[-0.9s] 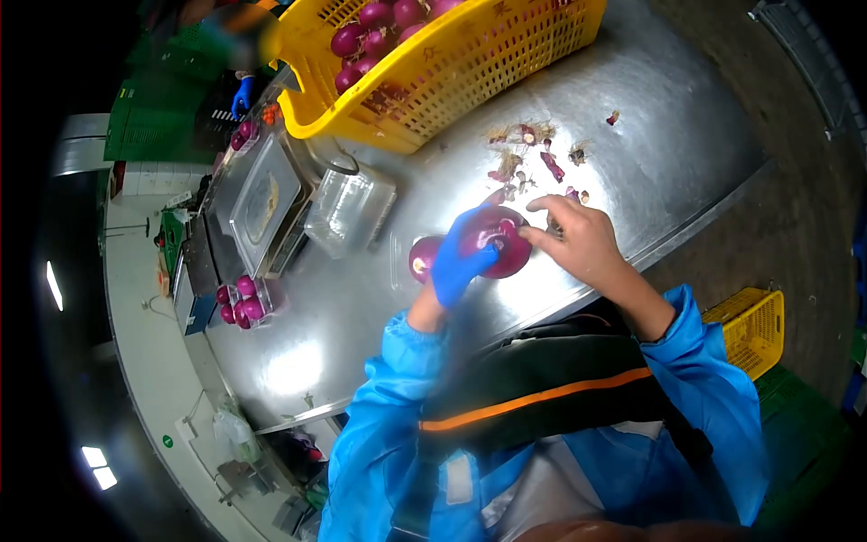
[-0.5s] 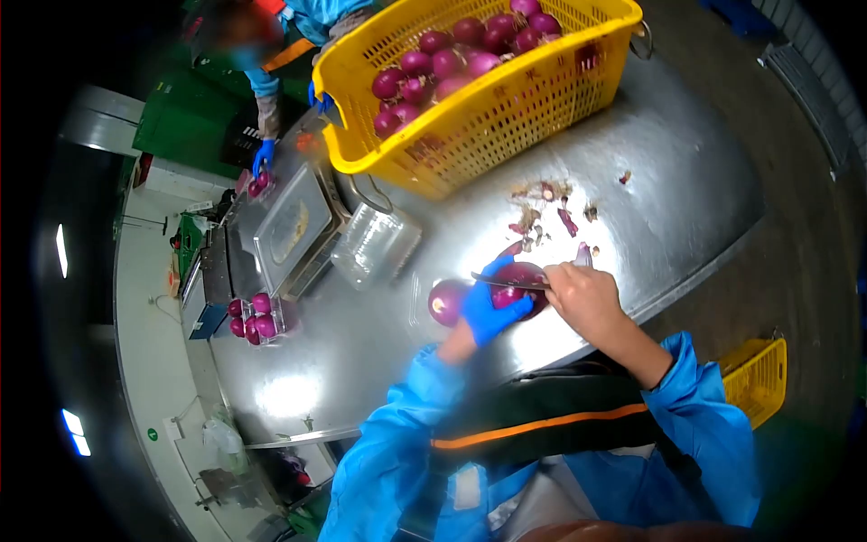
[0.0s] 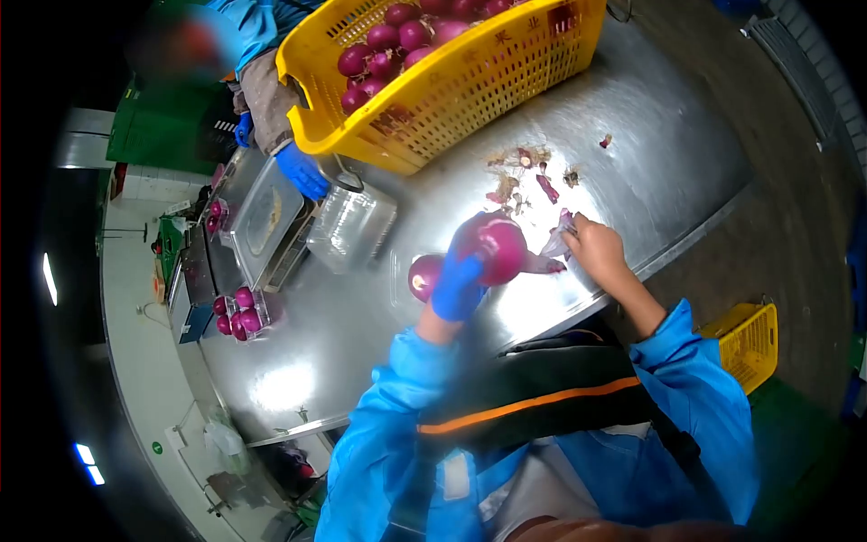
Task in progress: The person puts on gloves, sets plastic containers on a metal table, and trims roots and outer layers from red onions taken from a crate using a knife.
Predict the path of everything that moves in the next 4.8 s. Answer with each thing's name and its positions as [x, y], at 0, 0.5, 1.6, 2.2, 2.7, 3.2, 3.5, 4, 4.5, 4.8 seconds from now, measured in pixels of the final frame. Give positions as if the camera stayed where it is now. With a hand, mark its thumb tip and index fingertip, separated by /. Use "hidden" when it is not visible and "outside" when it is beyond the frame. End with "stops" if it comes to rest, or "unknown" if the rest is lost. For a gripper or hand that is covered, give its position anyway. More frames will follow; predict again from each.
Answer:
large red onion: [493, 251] [503, 251] [503, 258] [503, 259] [513, 275] [516, 278] [523, 288] [511, 258] [516, 266] [507, 248]
small metal knife: [570, 230] [530, 241] [513, 259] [553, 215] [510, 276] [508, 282] [530, 258] [562, 223] [570, 223] [554, 223]
left hand: [483, 254]/[496, 219] [503, 251]/[499, 221] [507, 265]/[499, 224] [501, 262]/[499, 221] [518, 275]/[515, 240] [526, 282]/[522, 248] [528, 297]/[519, 234] [511, 266]/[500, 220] [514, 277]/[502, 224] [481, 245]/[501, 216]
right hand: [563, 236]/[573, 229] [542, 243]/[540, 220] [540, 258]/[540, 236] [551, 237]/[556, 219] [538, 265]/[534, 245] [542, 261]/[544, 254] [543, 232]/[552, 227] [557, 237]/[561, 230] [565, 228]/[572, 225] [553, 241]/[553, 225]

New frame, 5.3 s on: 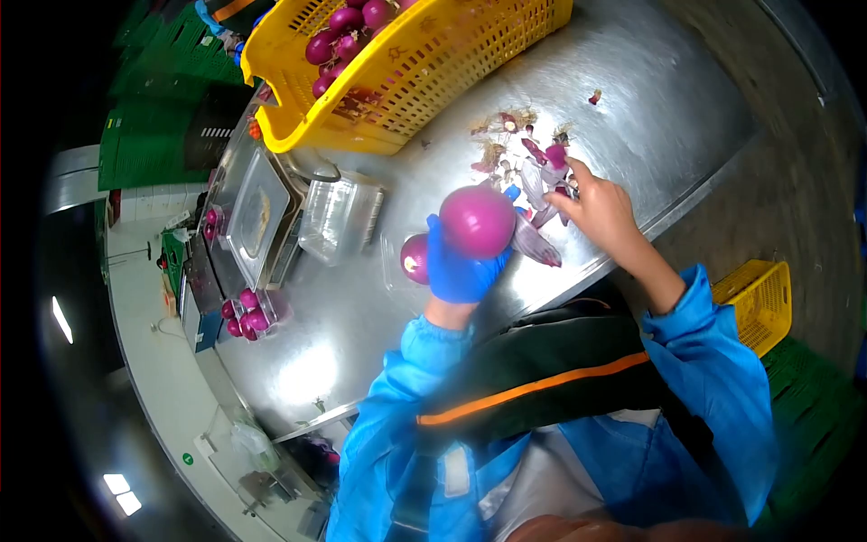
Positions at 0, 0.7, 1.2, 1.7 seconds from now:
large red onion: [477, 222] [480, 234] [481, 257] [507, 267]
small metal knife: [570, 187] [571, 184] [530, 161] [531, 238]
purple onion peel piece: [555, 156] [534, 144] stops
left hand: [433, 212]/[488, 186] [437, 207]/[488, 189] [462, 236]/[502, 223] [469, 272]/[447, 236]
right hand: [556, 193]/[565, 172] [545, 206]/[549, 168] [531, 200]/[536, 181] [516, 267]/[513, 231]

